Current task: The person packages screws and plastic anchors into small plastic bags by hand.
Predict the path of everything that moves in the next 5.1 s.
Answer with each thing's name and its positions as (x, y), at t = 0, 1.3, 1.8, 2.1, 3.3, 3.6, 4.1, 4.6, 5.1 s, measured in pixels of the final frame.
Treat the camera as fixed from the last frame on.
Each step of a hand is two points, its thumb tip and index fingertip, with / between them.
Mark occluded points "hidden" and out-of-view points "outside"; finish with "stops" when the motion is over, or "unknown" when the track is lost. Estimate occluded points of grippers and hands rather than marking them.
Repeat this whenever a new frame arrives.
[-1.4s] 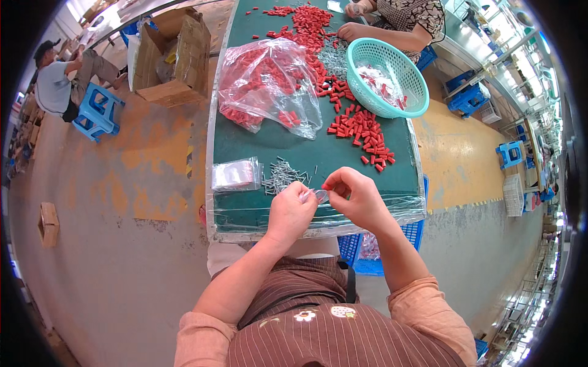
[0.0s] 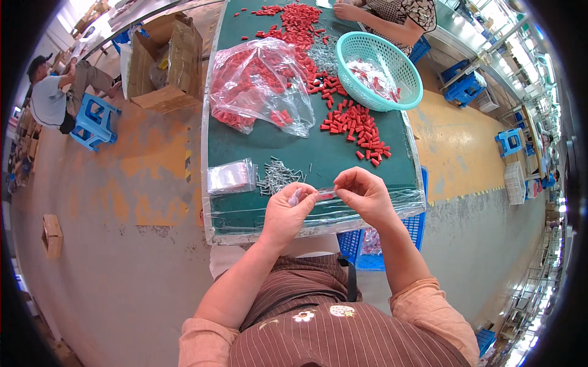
small clear zip bag: (325, 195) (406, 243) hidden hidden hidden hidden hidden hidden hidden
small clear zip bag: hidden hidden hidden (323, 201) (322, 207) (326, 206) (327, 196) (321, 200) (300, 203)
bunch of empty clear bags: (296, 196) (313, 208) (309, 205) (310, 208) (303, 209) (296, 205) (304, 212) (299, 212) (279, 216)
left hand: (317, 195)/(317, 197) (324, 204)/(324, 200) (328, 199)/(320, 207) (323, 200)/(316, 216) (317, 211)/(317, 209) (316, 212)/(314, 214) (320, 212)/(315, 216) (314, 209)/(312, 214) (292, 213)/(292, 215)
right hand: (338, 194)/(338, 184) (429, 219)/(428, 212) (335, 213)/(336, 201) (326, 211)/(324, 204) (333, 208)/(329, 194) (342, 198)/(341, 184) (327, 211)/(330, 208) (325, 213)/(328, 210) (319, 195)/(317, 190)

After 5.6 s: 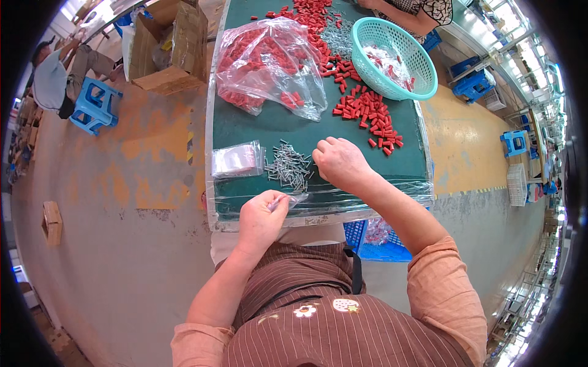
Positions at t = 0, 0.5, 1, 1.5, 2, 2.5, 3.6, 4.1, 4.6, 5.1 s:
small clear zip bag: (297, 198) (299, 197) (305, 192) (310, 192) (309, 188) (311, 186) (320, 181) (330, 187) (334, 188) (339, 188)
bunch of empty clear bags: (274, 204) (277, 199) (288, 192) (289, 191) (281, 184) (283, 182) (313, 179) (314, 179) (316, 180) (312, 187)
red plastic anchors, small pinch: hidden hidden hidden hidden (375, 132) (370, 137) hidden (331, 183) (336, 188) (340, 193)
left hand: (287, 201)/(286, 202) (289, 198)/(284, 203) (301, 193)/(295, 197) (302, 192)/(299, 196) (296, 186)/(294, 188) (297, 185)/(296, 189) (327, 181)/(316, 187) (323, 181)/(317, 187) (329, 183)/(323, 191) (332, 191)/(330, 192)
right hand: (326, 164)/(325, 162) (316, 167)/(316, 164) (310, 196)/(309, 188) (344, 173)/(344, 163) (376, 137)/(377, 128) (372, 141)/(371, 133) (344, 189)/(340, 187) (344, 189)/(341, 185) (346, 193)/(343, 190) (352, 188)/(353, 182)

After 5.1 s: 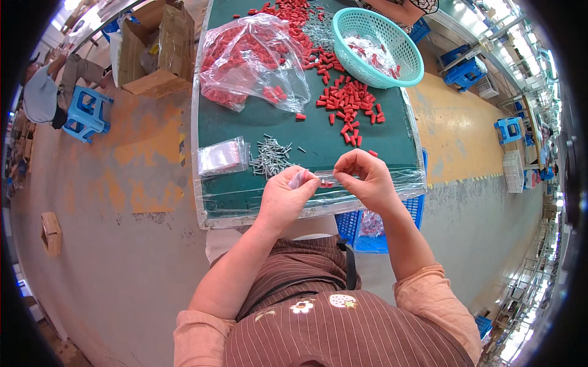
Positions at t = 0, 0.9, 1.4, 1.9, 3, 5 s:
small clear zip bag: (325, 180) (331, 189) (409, 221) hidden hidden hidden
small clear zip bag: hidden hidden hidden (323, 183) (328, 180) (305, 182)
bunch of empty clear bags: (297, 180) (307, 187) (306, 194) (307, 189) (296, 184) (281, 190)
left hand: (318, 182)/(315, 183) (328, 188)/(328, 188) (320, 182)/(320, 183) (330, 189)/(320, 194) (318, 184)/(319, 178) (296, 186)/(295, 190)
right hand: (338, 178)/(338, 172) (336, 189)/(340, 179) (424, 202)/(425, 195) (333, 186)/(330, 183) (332, 182)/(328, 156) (306, 199)/(309, 195)

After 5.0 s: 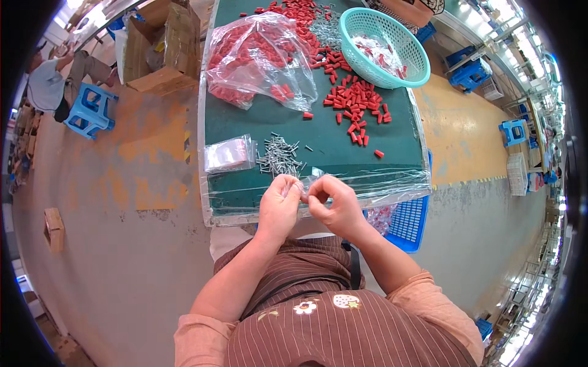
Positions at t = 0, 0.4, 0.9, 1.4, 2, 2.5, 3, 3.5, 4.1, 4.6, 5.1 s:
small clear zip bag: (311, 181) (292, 186) (287, 184) (296, 181) (302, 175) (300, 178) (305, 178) (308, 179) (310, 173) (320, 177) (320, 177)
bunch of empty clear bags: (288, 188) (269, 194) (262, 189) (281, 181) (273, 174) (267, 175) (272, 175) (277, 176) (284, 172) (300, 172) (300, 173)
red plastic anchor: (379, 153) (379, 153) (379, 153) (379, 153) (380, 150) (380, 148) (365, 141) hidden hidden (324, 171) (325, 172)
left hand: (302, 184)/(302, 188) (281, 190)/(281, 190) (276, 185)/(273, 189) (295, 179)/(291, 182) (292, 173)/(288, 178) (286, 178)/(282, 180) (292, 175)/(287, 179) (295, 176)/(292, 181) (300, 173)/(298, 176) (317, 173)/(314, 177) (316, 175)/(313, 179)
right hand: (313, 198)/(315, 194) (301, 157)/(302, 151) (305, 154)/(307, 149) (300, 183)/(300, 176) (371, 153)/(372, 147) (382, 156)/(382, 151) (369, 145)/(367, 141) (366, 140)/(366, 133) (366, 143)/(366, 135) (326, 178)/(328, 167) (328, 180)/(328, 171)

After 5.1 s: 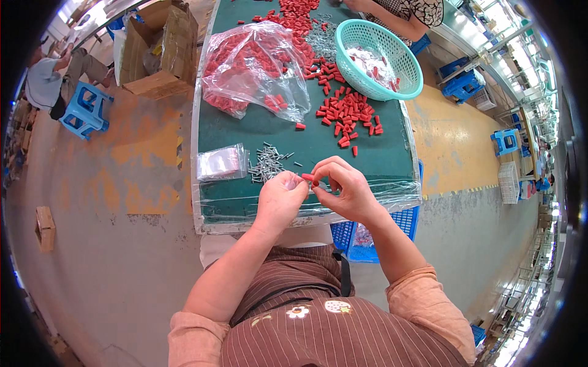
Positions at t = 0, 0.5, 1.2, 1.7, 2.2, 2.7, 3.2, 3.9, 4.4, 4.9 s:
small clear zip bag: (311, 187) (307, 183) (280, 180) (297, 184) (299, 183) (288, 186) (291, 188) (306, 186) (309, 187) (320, 185)
bunch of empty clear bags: (290, 183) (284, 180) (255, 179) (278, 184) (275, 184) (264, 186) (272, 185) (278, 190) (282, 186) (298, 196)
red plastic anchor: (307, 177) hidden hidden hidden (297, 165) (301, 161) hidden hidden hidden hidden
left hand: (306, 185)/(303, 189) (296, 180)/(293, 186) (271, 178)/(270, 182) (291, 183)/(287, 187) (289, 184)/(286, 188) (277, 185)/(275, 190) (286, 183)/(285, 188) (298, 188)/(298, 188) (303, 186)/(303, 185) (321, 194)/(322, 194)
right hand: (319, 190)/(319, 182) (322, 187)/(319, 176) (309, 179)/(308, 172) (306, 186)/(302, 178) (312, 172)/(309, 164) (303, 167)/(301, 161) (301, 193)/(298, 187) (316, 185)/(316, 175) (318, 186)/(320, 175) (331, 179)/(336, 172)

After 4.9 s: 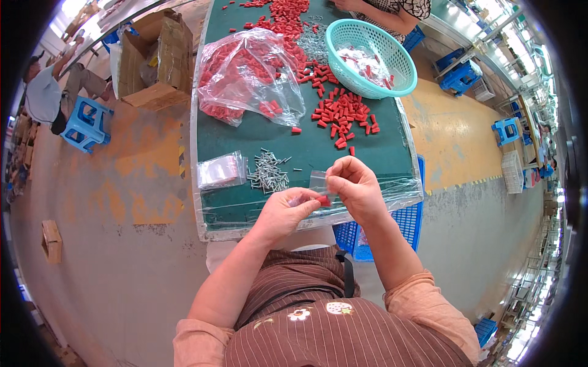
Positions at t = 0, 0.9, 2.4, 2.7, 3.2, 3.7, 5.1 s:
small clear zip bag: (320, 187) (390, 231) hidden hidden hidden hidden hidden
small clear zip bag: hidden hidden (321, 200) (319, 195) (314, 191) (307, 193) (274, 197)
bunch of empty clear bags: (298, 200) (302, 218) (284, 192) (292, 195) (281, 192) (291, 198) (250, 213)
left hand: (320, 197)/(322, 197) (319, 196)/(318, 199) (305, 187)/(308, 182) (311, 196)/(311, 194) (305, 195)/(300, 197) (307, 199)/(302, 202) (260, 208)/(258, 208)
right hand: (330, 181)/(333, 174) (424, 209)/(425, 201) (330, 194)/(328, 175) (324, 194)/(321, 173) (327, 182)/(328, 164) (312, 196)/(316, 193) (296, 181)/(300, 177)

